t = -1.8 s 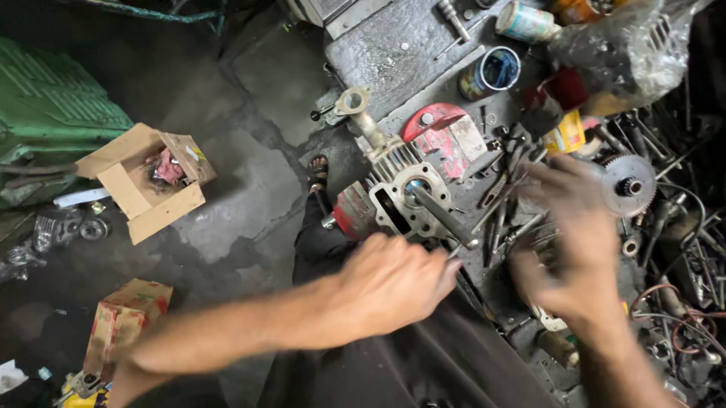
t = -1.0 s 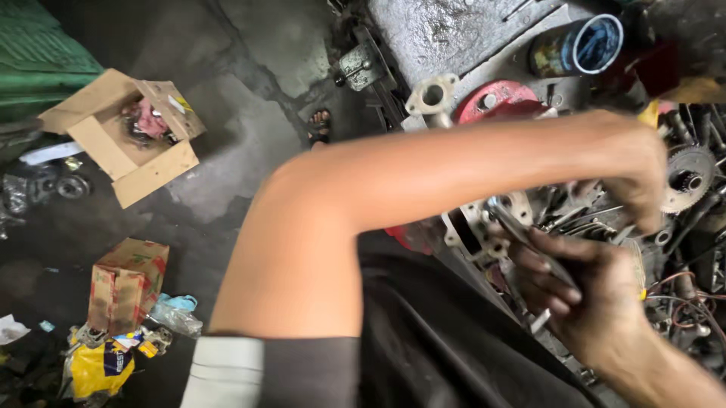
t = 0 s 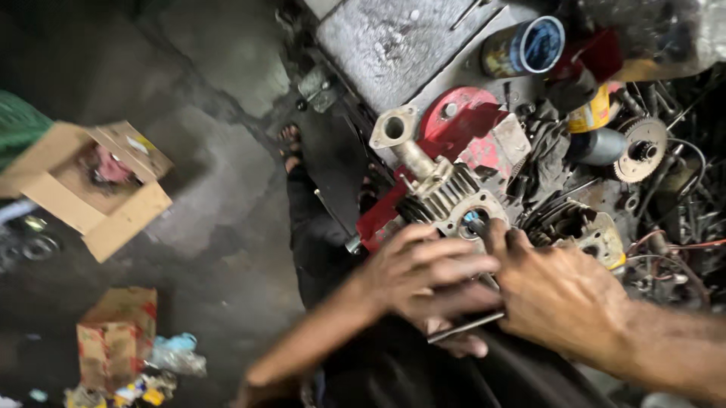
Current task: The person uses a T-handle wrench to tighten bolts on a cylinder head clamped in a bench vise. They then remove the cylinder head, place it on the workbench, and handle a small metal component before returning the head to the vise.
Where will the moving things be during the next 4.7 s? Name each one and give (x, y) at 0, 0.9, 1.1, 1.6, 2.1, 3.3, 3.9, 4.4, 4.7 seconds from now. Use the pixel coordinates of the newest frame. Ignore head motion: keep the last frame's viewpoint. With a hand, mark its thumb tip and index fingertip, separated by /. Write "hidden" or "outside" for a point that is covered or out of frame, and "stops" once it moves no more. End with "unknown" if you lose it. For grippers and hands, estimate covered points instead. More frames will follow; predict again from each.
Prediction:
steel T-handle tool with blue cutter tip: (490, 244) (478, 225) (486, 232) (508, 229) (491, 236) (495, 240) (490, 224) (495, 230) (520, 242)
left hand: (485, 343)/(505, 287) (446, 326)/(416, 314) (466, 350)/(454, 297) (602, 211)/(569, 195) (452, 324)/(428, 318) (516, 298)/(475, 295) (494, 310)/(477, 300) (493, 359)/(473, 270) (617, 215)/(585, 183)
right hand: (518, 290)/(513, 226) (507, 264)/(494, 207) (510, 258)/(504, 213) (531, 247)/(479, 226) (565, 287)/(561, 243) (598, 283)/(603, 231) (549, 265)/(509, 211) (529, 278)/(526, 223) (505, 244)/(477, 246)

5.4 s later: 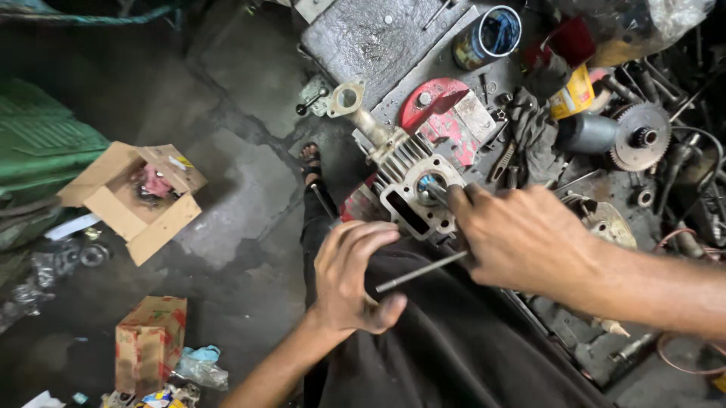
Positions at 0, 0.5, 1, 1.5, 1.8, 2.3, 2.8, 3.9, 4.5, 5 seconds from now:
steel T-handle tool with blue cutter tip: (446, 204) (500, 234) (465, 212) (463, 212) (504, 230) (466, 212) (468, 219) (444, 206) (507, 235) (464, 211)
left hand: (415, 283)/(393, 225) (590, 184)/(592, 131) (483, 262)/(447, 270) (445, 306)/(425, 233) (614, 172)/(596, 133) (475, 266)/(438, 266) (437, 293)/(409, 203) (425, 299)/(417, 245) (580, 198)/(568, 170) (453, 283)/(426, 280)
right hand: (492, 250)/(478, 198) (497, 229)/(472, 226) (596, 222)/(622, 151) (504, 258)/(491, 194) (498, 232)/(479, 233) (584, 230)/(597, 164) (499, 273)/(489, 199) (481, 247)/(467, 192) (510, 222)/(468, 216) (514, 248)/(500, 182)

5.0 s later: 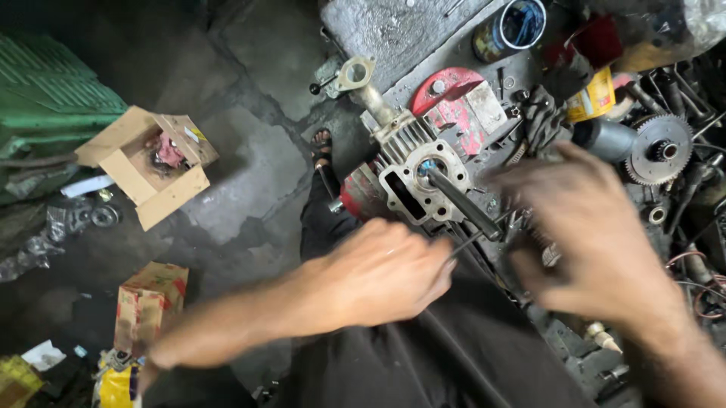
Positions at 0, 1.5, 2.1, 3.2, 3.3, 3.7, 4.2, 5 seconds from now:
steel T-handle tool with blue cutter tip: (464, 203) (450, 194) (511, 232) (503, 235) (511, 234) (479, 210) (445, 200) (476, 205)
left hand: (444, 273)/(417, 268) (411, 261)/(400, 211) (590, 209)/(573, 183) (509, 167)/(522, 141) (622, 170)/(578, 154) (580, 174)/(507, 155) (396, 294)/(384, 201) (589, 146)/(490, 145)
right hand: (508, 242)/(501, 172) (474, 228)/(469, 181) (499, 215)/(476, 209) (480, 247)/(484, 221) (521, 240)/(512, 234) (567, 224)/(545, 190) (467, 243)/(464, 184) (560, 221)/(540, 185)

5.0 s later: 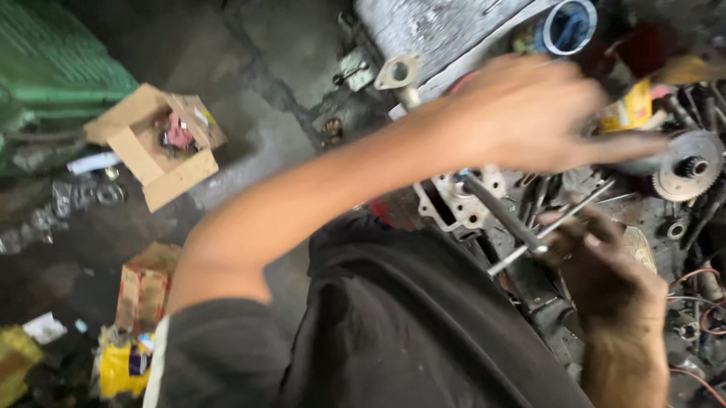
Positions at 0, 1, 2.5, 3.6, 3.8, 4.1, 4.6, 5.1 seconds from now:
steel T-handle tool with blue cutter tip: (504, 213) (538, 236) (506, 219) (526, 234) (519, 219) (521, 232) (489, 211) (525, 235)
left hand: (640, 165)/(528, 154) (622, 210)/(619, 179) (660, 176)/(601, 150) (662, 186)/(639, 123) (613, 226)/(584, 182) (547, 265)/(454, 244) (449, 330)/(453, 256) (624, 227)/(637, 155)
right hand: (593, 237)/(572, 197) (536, 216)/(512, 230) (586, 226)/(536, 214) (520, 218)/(497, 233) (536, 219)/(487, 211) (633, 243)/(650, 213) (518, 251)/(515, 197) (533, 200)/(479, 202)

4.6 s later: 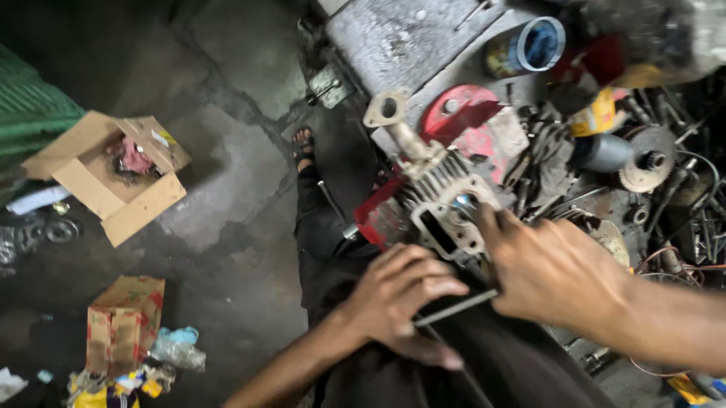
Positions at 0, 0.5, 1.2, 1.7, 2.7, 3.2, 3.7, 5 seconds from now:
steel T-handle tool with blue cutter tip: (481, 227) (518, 246) (467, 225) (520, 253) (482, 227) (533, 241) (652, 277) (216, 55)
left hand: (461, 357)/(456, 281) (607, 231)/(609, 158) (443, 319)/(420, 239) (637, 196)/(599, 158) (448, 337)/(428, 271) (598, 238)/(582, 213) (430, 163)/(436, 144) (233, 75)/(221, 16)
right hand: (513, 264)/(505, 211) (526, 219)/(473, 221) (493, 259)/(491, 201) (514, 243)/(476, 248) (519, 288)/(506, 209) (521, 208)/(510, 235) (692, 352)/(682, 321) (716, 281)/(719, 270)

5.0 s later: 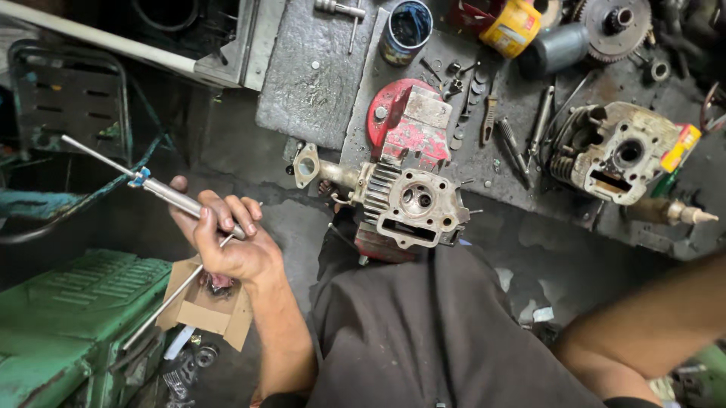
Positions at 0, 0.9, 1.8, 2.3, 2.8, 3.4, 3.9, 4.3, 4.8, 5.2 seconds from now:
steel T-handle tool with blue cutter tip: (187, 204) (199, 182) (281, 315) (331, 343) (331, 295) (253, 261) (179, 188) (226, 188) (565, 155) (517, 125)
dirty gray rag: hidden (432, 220) (396, 171) (390, 161) (394, 172) (433, 193) (607, 169) (546, 122) stops
left hand: (203, 210)/(178, 177) (214, 190)/(196, 155) (297, 314)/(264, 294) (347, 341)/(308, 320) (352, 295)/(315, 270) (266, 263)/(250, 237) (191, 194)/(181, 164) (257, 201)/(234, 165) (554, 249)/(588, 200) (449, 271)/(444, 239)
right hand: (718, 117)/(723, 100) (422, 245)/(425, 186) (426, 206)/(430, 185) (430, 196)/(421, 175) (431, 214)/(418, 187) (433, 220)/(432, 194) (608, 166)/(636, 150) (558, 183)/(562, 154) (516, 167)/(543, 106) (512, 161)/(512, 103)

